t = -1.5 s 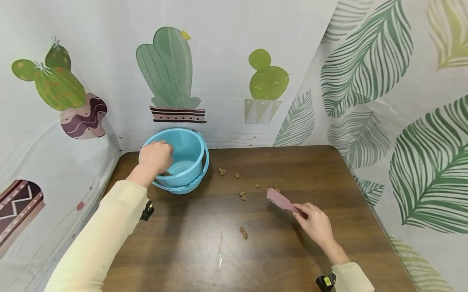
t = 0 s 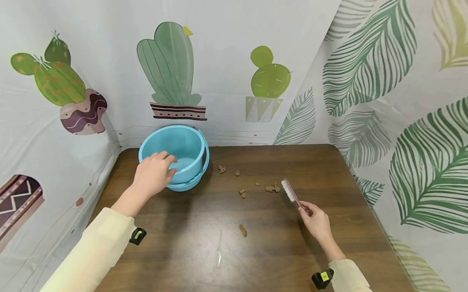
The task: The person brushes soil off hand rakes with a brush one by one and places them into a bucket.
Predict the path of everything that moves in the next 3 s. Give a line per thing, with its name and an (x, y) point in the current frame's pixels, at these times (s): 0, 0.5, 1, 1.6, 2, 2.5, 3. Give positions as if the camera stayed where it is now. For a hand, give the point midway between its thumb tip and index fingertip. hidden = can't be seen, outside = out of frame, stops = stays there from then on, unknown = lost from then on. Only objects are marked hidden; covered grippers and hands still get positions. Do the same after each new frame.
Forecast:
left hand: (176, 166) (178, 176) (179, 179) (178, 181) (180, 184) (177, 191) (176, 192)

